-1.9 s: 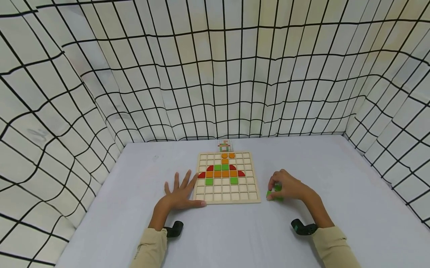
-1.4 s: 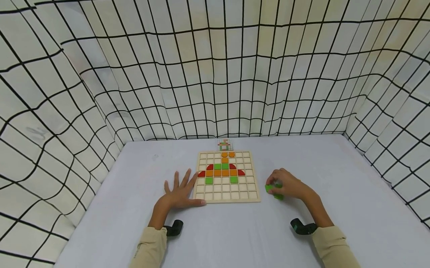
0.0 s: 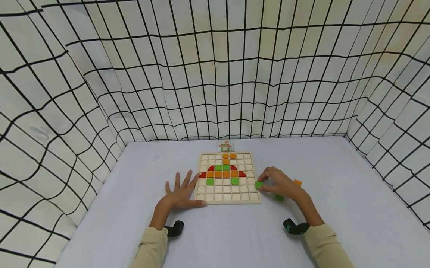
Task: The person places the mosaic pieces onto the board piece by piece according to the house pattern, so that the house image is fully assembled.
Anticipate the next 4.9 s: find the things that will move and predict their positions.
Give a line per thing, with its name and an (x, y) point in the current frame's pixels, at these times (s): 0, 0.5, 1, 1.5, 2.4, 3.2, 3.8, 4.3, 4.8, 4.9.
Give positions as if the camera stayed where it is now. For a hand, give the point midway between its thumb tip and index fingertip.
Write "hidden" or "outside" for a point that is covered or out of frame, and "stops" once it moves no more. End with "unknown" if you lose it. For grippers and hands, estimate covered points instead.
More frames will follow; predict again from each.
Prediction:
green square tile: (259, 185) (244, 184) (228, 185) (216, 186) (210, 189) stops
right hand: (250, 185) (235, 185) (219, 186) (207, 188) (201, 190) (201, 189) (203, 186) (212, 183) (224, 182) (227, 182)

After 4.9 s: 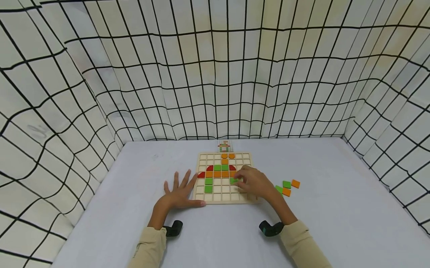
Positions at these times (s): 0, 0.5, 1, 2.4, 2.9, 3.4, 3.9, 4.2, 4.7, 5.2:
green square tile: (279, 189) (279, 189) (279, 189) (270, 184) (258, 184) (240, 185) (234, 187) stops
right hand: (226, 181) (248, 181) (267, 185) (260, 186) (248, 185) (231, 186) (225, 188) stops

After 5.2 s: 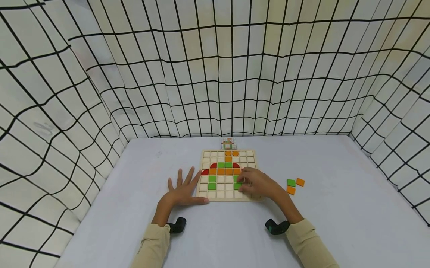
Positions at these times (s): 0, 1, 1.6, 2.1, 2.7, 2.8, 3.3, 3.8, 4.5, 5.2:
green square tile: (282, 197) (282, 197) (282, 194) (280, 192) (271, 191) (270, 190) (264, 188) (251, 186) (229, 187) (214, 192)
right hand: (230, 186) (260, 188) (270, 194) (271, 193) (263, 191) (262, 190) (255, 189) (242, 186) (220, 188) (205, 193)

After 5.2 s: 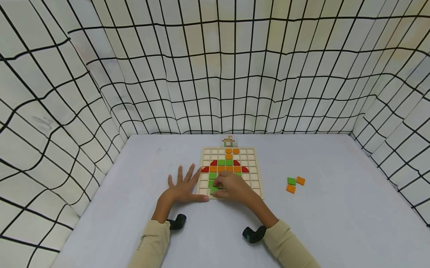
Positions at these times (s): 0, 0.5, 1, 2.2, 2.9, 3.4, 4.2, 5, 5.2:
right hand: (205, 191) (204, 192) (204, 192) (215, 187) (239, 183) (265, 176) (290, 179) (294, 181) (294, 179)

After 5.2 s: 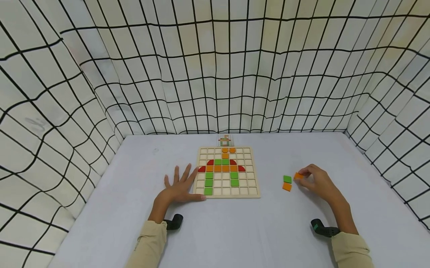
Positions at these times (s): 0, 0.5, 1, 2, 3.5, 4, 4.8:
orange square tile: (298, 176) (282, 176) (268, 177) (234, 182) (217, 191) stops
right hand: (290, 177) (272, 177) (259, 177) (226, 182) (209, 192) (209, 192) (217, 188)

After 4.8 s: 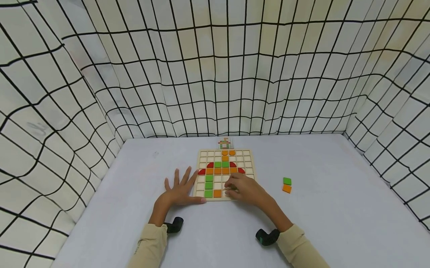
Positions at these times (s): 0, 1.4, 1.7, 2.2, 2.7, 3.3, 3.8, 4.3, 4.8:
orange square tile: (287, 189) hidden (286, 188) (286, 188) (283, 188) (273, 187) (258, 186) (239, 187) (227, 191)
right hand: (217, 190) (272, 186) (280, 188) (278, 189) (274, 189) (264, 187) (248, 187) (230, 189) (218, 192)

